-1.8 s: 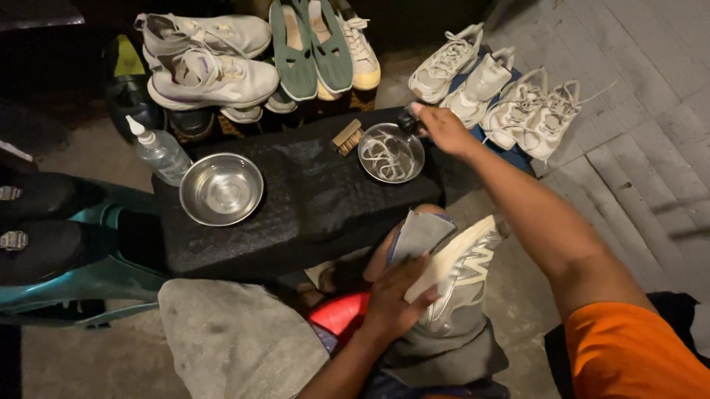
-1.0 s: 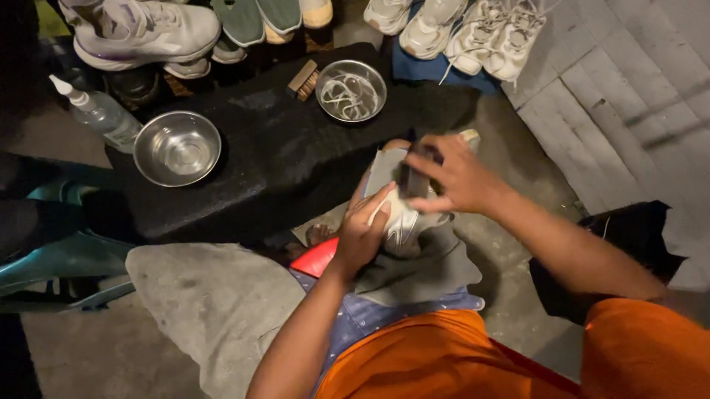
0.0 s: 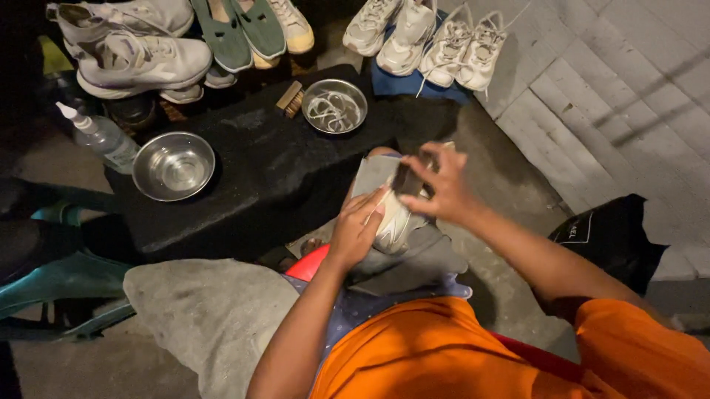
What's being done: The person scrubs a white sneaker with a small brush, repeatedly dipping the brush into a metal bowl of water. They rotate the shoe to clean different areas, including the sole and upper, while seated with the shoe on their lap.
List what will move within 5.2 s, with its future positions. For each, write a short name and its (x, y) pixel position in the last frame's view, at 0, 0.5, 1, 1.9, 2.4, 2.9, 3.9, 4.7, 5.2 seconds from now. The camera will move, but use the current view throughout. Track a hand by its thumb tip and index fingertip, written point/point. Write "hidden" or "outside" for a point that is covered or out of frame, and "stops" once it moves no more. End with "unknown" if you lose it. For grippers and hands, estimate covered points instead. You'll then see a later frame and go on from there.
left hand: (381, 207)/(387, 190) (383, 207)/(390, 200) (387, 206)/(387, 197) (394, 220)/(384, 207) (390, 215)/(373, 201) (379, 205)/(374, 203) (380, 210)/(384, 207) (386, 213)/(391, 208) (386, 211)/(391, 207)
right hand: (400, 197)/(406, 155) (400, 189)/(410, 149) (406, 178)/(425, 145) (398, 200)/(398, 162) (394, 194)/(400, 160) (397, 191)/(404, 156) (396, 193)/(402, 158) (399, 193)/(404, 165) (402, 184)/(413, 156)

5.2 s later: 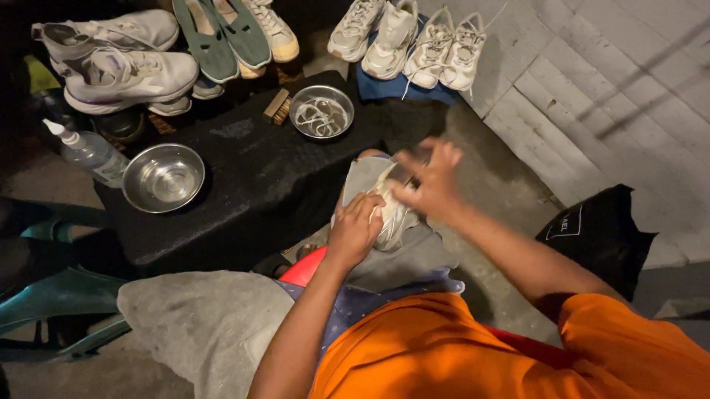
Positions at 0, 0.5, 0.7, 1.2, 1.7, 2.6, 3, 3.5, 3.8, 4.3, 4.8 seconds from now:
white and silver sneaker: (395, 204) (398, 196) (390, 209) (395, 198) (394, 192) (394, 186) (388, 198) (387, 194) (385, 197) (389, 186) (393, 185)
small black scrub brush: (408, 166) (415, 158) (393, 178) (409, 171) (430, 137) (384, 190) (406, 169) (407, 162) (401, 165) (414, 148) (422, 135)
left hand: (377, 210)/(381, 206) (377, 210)/(380, 206) (372, 208)/(376, 203) (380, 212)/(383, 203) (358, 205)/(369, 196) (354, 200)/(361, 195) (363, 202)/(366, 194) (365, 199)/(368, 190) (363, 201)/(368, 191) (364, 200)/(367, 192) (368, 202)/(376, 190)
right hand: (391, 183)/(400, 155) (392, 181)/(400, 151) (385, 193)/(390, 164) (392, 183)/(401, 152) (416, 150)/(426, 123) (374, 212)/(374, 176) (390, 192)/(394, 159) (394, 173)/(405, 140) (391, 174)/(402, 140) (398, 161)/(409, 133) (404, 155)/(416, 120)

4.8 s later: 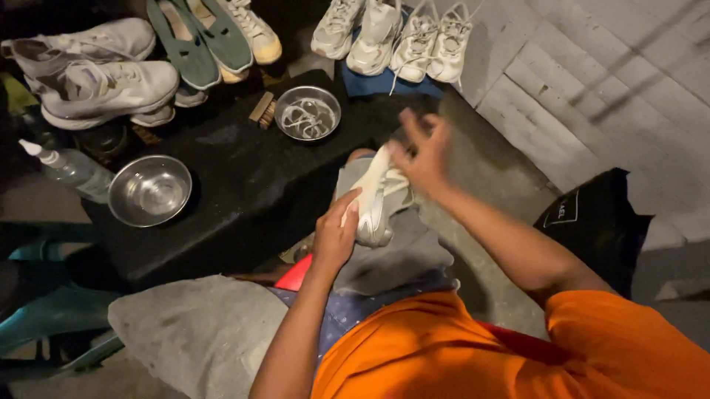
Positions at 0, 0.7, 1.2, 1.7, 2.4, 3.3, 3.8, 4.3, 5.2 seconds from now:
white and silver sneaker: (380, 188) (372, 201) (370, 213) (371, 210) (373, 209) (373, 211) (376, 211) (372, 207) (344, 201)
small black scrub brush: (408, 135) (402, 140) (386, 163) (385, 159) (394, 140) (405, 139) (401, 140) (402, 133) (335, 98)
left hand: (356, 207)/(364, 195) (350, 213)/(352, 191) (366, 230)/(366, 195) (370, 232)/(367, 199) (372, 232)/(371, 205) (373, 232)/(367, 219) (370, 228)/(366, 217) (369, 230)/(366, 219) (350, 201)/(343, 156)
right hand: (392, 156)/(402, 119) (392, 155)/(405, 121) (377, 187)/(374, 143) (381, 172)/(387, 140) (378, 178)/(379, 137) (389, 156)/(397, 127) (391, 143)/(408, 119) (392, 145)/(410, 118) (328, 112)/(330, 85)

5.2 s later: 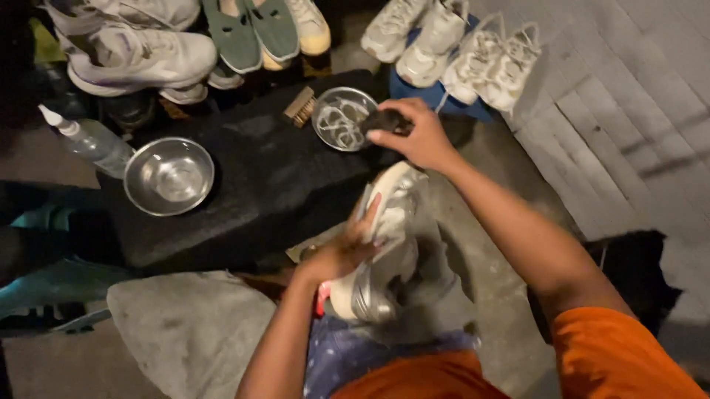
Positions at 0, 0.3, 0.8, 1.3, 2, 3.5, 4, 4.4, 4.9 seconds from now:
white and silver sneaker: (379, 242) (389, 241) (391, 233) (391, 230) (396, 242) (398, 261) (398, 263) (403, 254) (404, 249)
small black scrub brush: (384, 123) (351, 126) (350, 130) (350, 101) (345, 115) (410, 197) (408, 201) (432, 167) (436, 164)
left hand: (385, 243)/(385, 191) (388, 243)/(377, 200) (388, 235)/(363, 192) (392, 238)/(373, 192) (395, 249)/(380, 201) (398, 254)/(392, 223) (393, 262)/(390, 228) (393, 263)/(393, 229) (396, 262)/(395, 230)
right hand: (374, 137)/(380, 108) (351, 149)/(335, 115) (353, 151)/(337, 121) (356, 113)/(345, 93) (333, 109)/(343, 92) (394, 210)/(407, 180) (393, 208)/(403, 177) (405, 179)/(425, 157) (414, 176)/(423, 160)

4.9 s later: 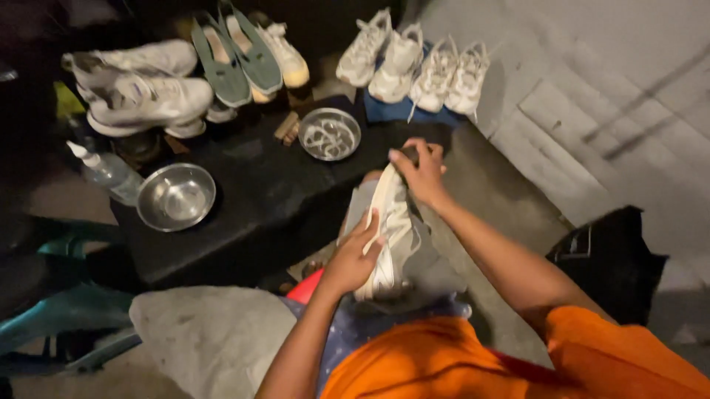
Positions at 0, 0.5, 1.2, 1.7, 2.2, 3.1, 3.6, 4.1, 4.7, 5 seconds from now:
white and silver sneaker: (387, 231) (389, 231) (385, 229) (386, 235) (385, 243) (389, 240) (389, 249) (393, 244) stops
small black scrub brush: (409, 157) (416, 149) (395, 168) (398, 159) (396, 173) (382, 183) (394, 214) (388, 234) (401, 195) (404, 188)
left hand: (380, 242)/(378, 216) (379, 242)/(379, 217) (379, 243)/(371, 213) (386, 248)/(346, 202) (398, 259)/(353, 203) (398, 274)/(356, 206) (398, 273)/(368, 201) (402, 271)/(369, 212) stops
right hand: (391, 169)/(398, 156) (419, 123)/(412, 131) (384, 177)/(392, 160) (378, 179)/(389, 159) (375, 203)/(381, 175) (369, 228)/(370, 189) (387, 244)/(382, 209) (383, 261)/(378, 225) (383, 227)/(387, 196) (382, 216)/(392, 184)

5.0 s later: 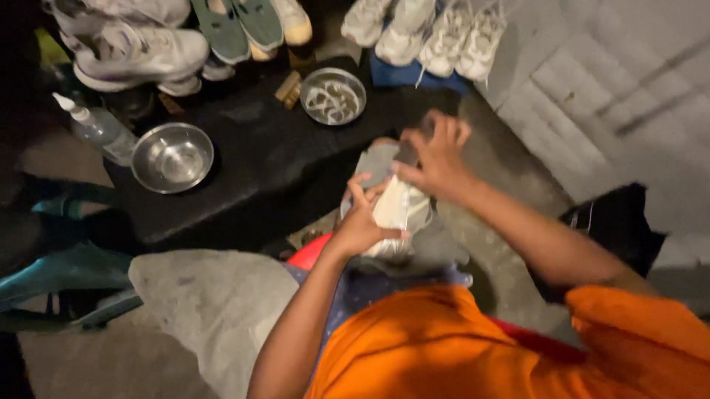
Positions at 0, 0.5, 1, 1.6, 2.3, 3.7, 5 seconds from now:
white and silver sneaker: (399, 204) (399, 211) (396, 208) (395, 189) (393, 187) (379, 201) (381, 191)
small black scrub brush: (412, 150) (402, 168) (401, 180) (413, 167) (441, 117) (396, 135) (415, 114)
left hand: (405, 234)/(372, 178) (406, 239)/(374, 177) (406, 235)/(374, 170) (396, 235)/(368, 169) (386, 208)/(383, 163) (378, 166)/(374, 134) (371, 191)/(375, 163)
right hand: (387, 178)/(399, 145) (393, 207)/(389, 173) (393, 217)/(388, 183) (428, 192)/(407, 168) (455, 105)/(444, 100) (374, 149)/(384, 127) (398, 111)/(407, 107)

